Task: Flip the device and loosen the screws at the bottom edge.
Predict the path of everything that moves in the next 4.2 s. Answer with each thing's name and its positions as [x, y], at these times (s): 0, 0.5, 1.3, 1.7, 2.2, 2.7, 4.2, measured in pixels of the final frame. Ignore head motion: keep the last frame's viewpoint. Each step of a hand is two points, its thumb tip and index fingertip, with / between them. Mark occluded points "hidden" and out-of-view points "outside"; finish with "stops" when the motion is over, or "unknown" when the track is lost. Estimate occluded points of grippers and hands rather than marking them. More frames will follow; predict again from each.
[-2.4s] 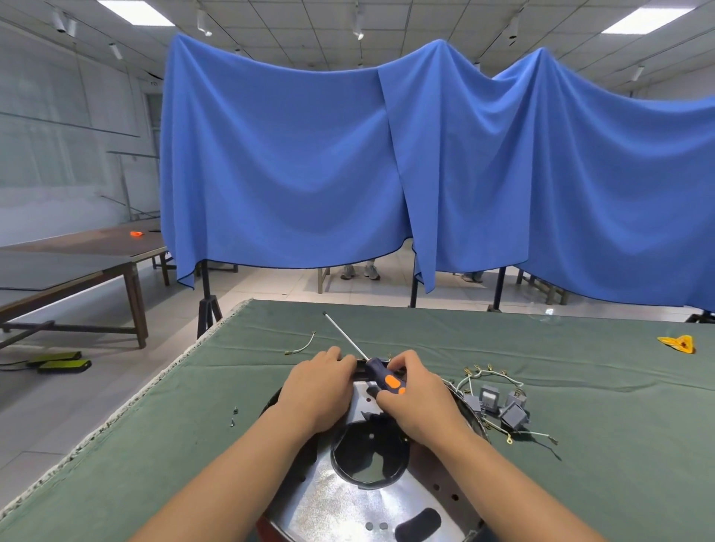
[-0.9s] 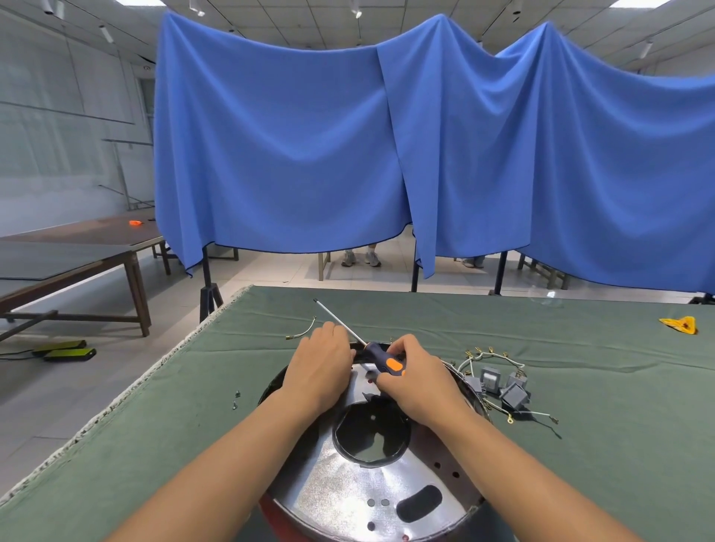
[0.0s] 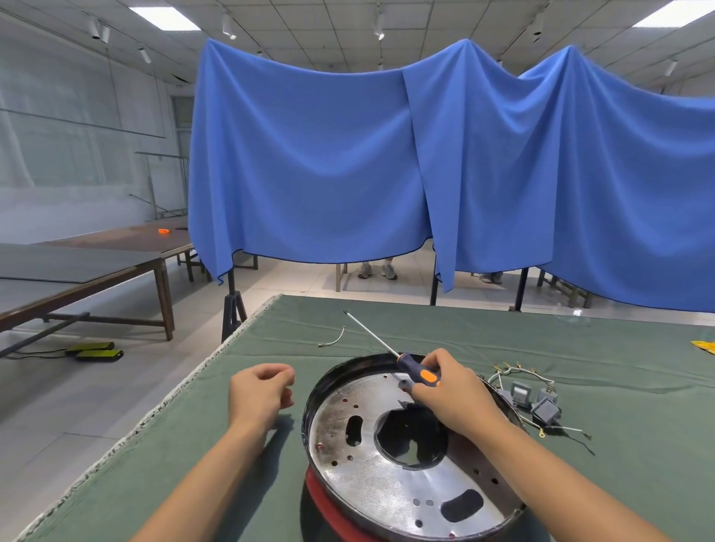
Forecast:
black and orange screwdriver: [409, 363] [407, 363] [409, 356] [455, 312] [431, 336] [470, 335] [515, 317]
round perforated metal plate: [411, 447] [420, 448] [420, 446] [403, 434] [394, 443] [384, 445] [425, 443]
red plastic base ring: [341, 516] outside outside [397, 526] [391, 541] outside [434, 540]
left hand: [289, 375]/[293, 375] [277, 390]/[285, 384] [340, 366]/[340, 382] [303, 395]/[311, 394] [309, 384]/[303, 397] [323, 367]/[315, 374] [335, 392]/[364, 376]
right hand: [407, 381]/[421, 372] [410, 384]/[422, 375] [417, 376]/[418, 367] [457, 329]/[436, 323] [434, 349]/[413, 313] [437, 330]/[454, 331] [511, 298]/[496, 325]

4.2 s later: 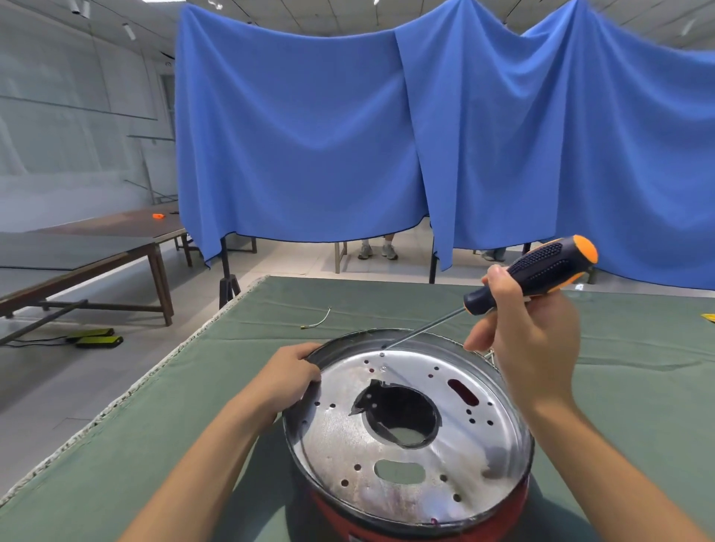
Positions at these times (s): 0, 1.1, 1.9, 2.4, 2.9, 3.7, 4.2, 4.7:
black and orange screwdriver: [503, 291] [493, 300] [450, 284] [398, 241] [397, 229] [382, 230] [385, 234] [401, 233]
round perforated metal plate: [407, 430] [409, 432] [411, 431] [417, 426] [416, 424] stops
red plastic base ring: [413, 534] [415, 536] [419, 537] [419, 534] [332, 500] hidden hidden hidden
left hand: [310, 378]/[342, 360] [363, 371]/[374, 375] [362, 371]/[366, 377] [362, 371]/[367, 379] [366, 373]/[372, 376] [387, 306]/[388, 330] [384, 313]/[388, 314] [399, 356]/[384, 326]
right hand: [498, 269]/[481, 301] [488, 285]/[466, 305] [431, 264]/[444, 310] [390, 219]/[408, 247] [388, 210]/[406, 219] [360, 178]/[392, 196] [388, 182]/[388, 189] [375, 201]/[409, 205]

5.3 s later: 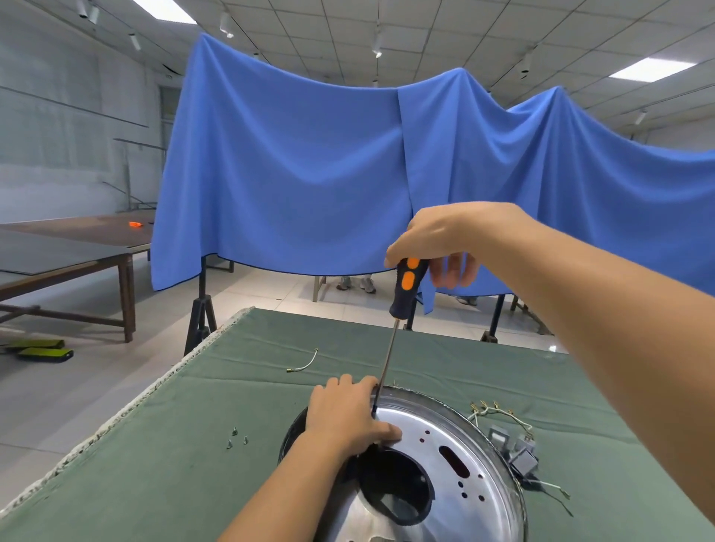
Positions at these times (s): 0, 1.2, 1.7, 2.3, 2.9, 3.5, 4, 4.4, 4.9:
left hand: [400, 427]/[377, 379] [395, 422]/[374, 376] [394, 421]/[374, 374] [391, 419]/[373, 376] stops
right hand: [383, 263]/[414, 271] [397, 245]/[426, 258] [409, 248]/[432, 264] [404, 260]/[425, 265] [391, 261]/[411, 270] [389, 251]/[402, 260] [389, 273]/[412, 274] [395, 269]/[406, 267] [392, 269]/[411, 267]

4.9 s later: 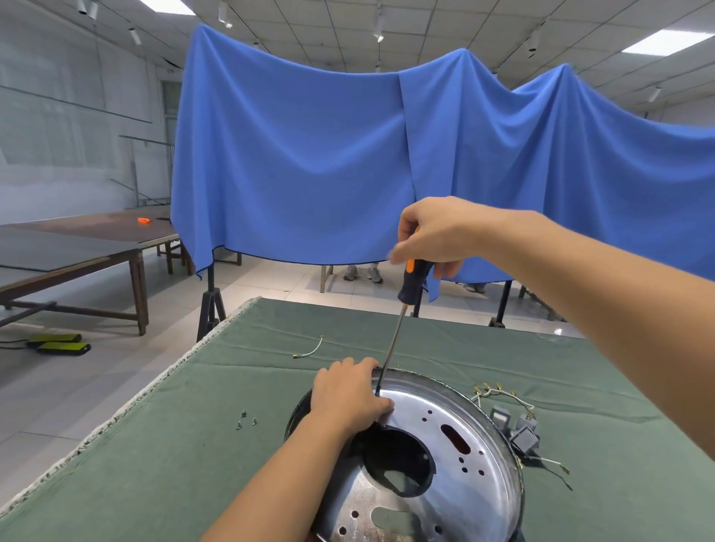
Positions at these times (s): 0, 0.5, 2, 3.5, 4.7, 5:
black and orange screwdriver: [411, 288] [424, 290] [413, 289] [422, 293] [472, 280] [466, 330]
left hand: [391, 396]/[377, 359] [389, 397]/[377, 360] [364, 389]/[378, 382] [365, 390]/[375, 383] [383, 377]/[381, 375] [380, 377]/[385, 376]
right hand: [391, 253]/[409, 251] [418, 234]/[435, 249] [394, 229]/[400, 242] [406, 233]/[430, 245] [482, 230]/[493, 226] [475, 308]/[501, 313]

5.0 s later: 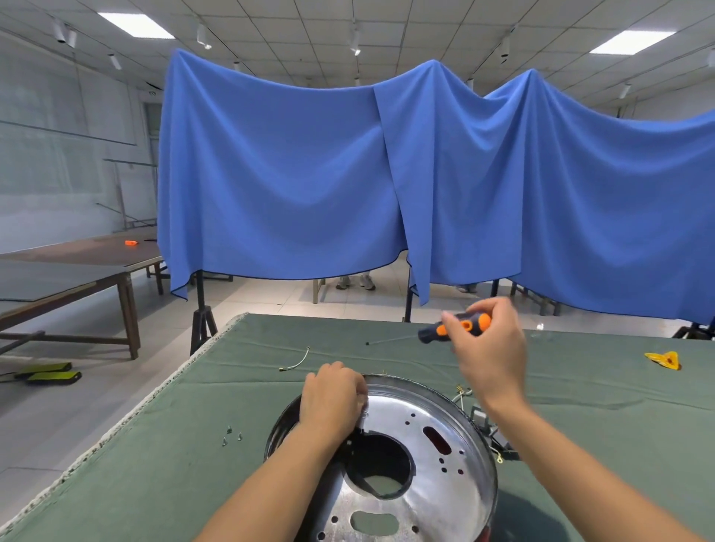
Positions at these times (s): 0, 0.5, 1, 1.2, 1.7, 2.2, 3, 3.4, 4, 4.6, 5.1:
black and orange screwdriver: [436, 332] [410, 377] [390, 390] [390, 389] [389, 391] [383, 394] [536, 505] [516, 520] stops
round perforated metal plate: [382, 466] [374, 472] [372, 474] [372, 474] [380, 474] [389, 473] [382, 469] [372, 435] [536, 436] [525, 461] [497, 449]
red plastic base ring: [485, 533] [485, 533] [485, 533] [485, 533] [485, 533] [485, 533] [485, 533] [485, 533] [379, 508] [321, 444] [320, 455]
left hand: [361, 384]/[367, 382] [356, 383]/[360, 378] [358, 383]/[356, 375] [360, 380]/[354, 372] [257, 391]/[259, 407] [261, 410]/[264, 424] [280, 437]/[266, 447] [267, 388]/[264, 422] outside [356, 485]/[358, 473] [342, 520]/[338, 529]
right hand: [444, 310]/[469, 313] [404, 376]/[419, 366] [395, 408]/[394, 385] [394, 408]/[394, 384] [395, 412]/[393, 383] [384, 406]/[394, 395] [495, 435]/[506, 461] [471, 434]/[479, 443] [641, 497]/[650, 511] [626, 490]/[636, 524] [607, 464]/[608, 488]

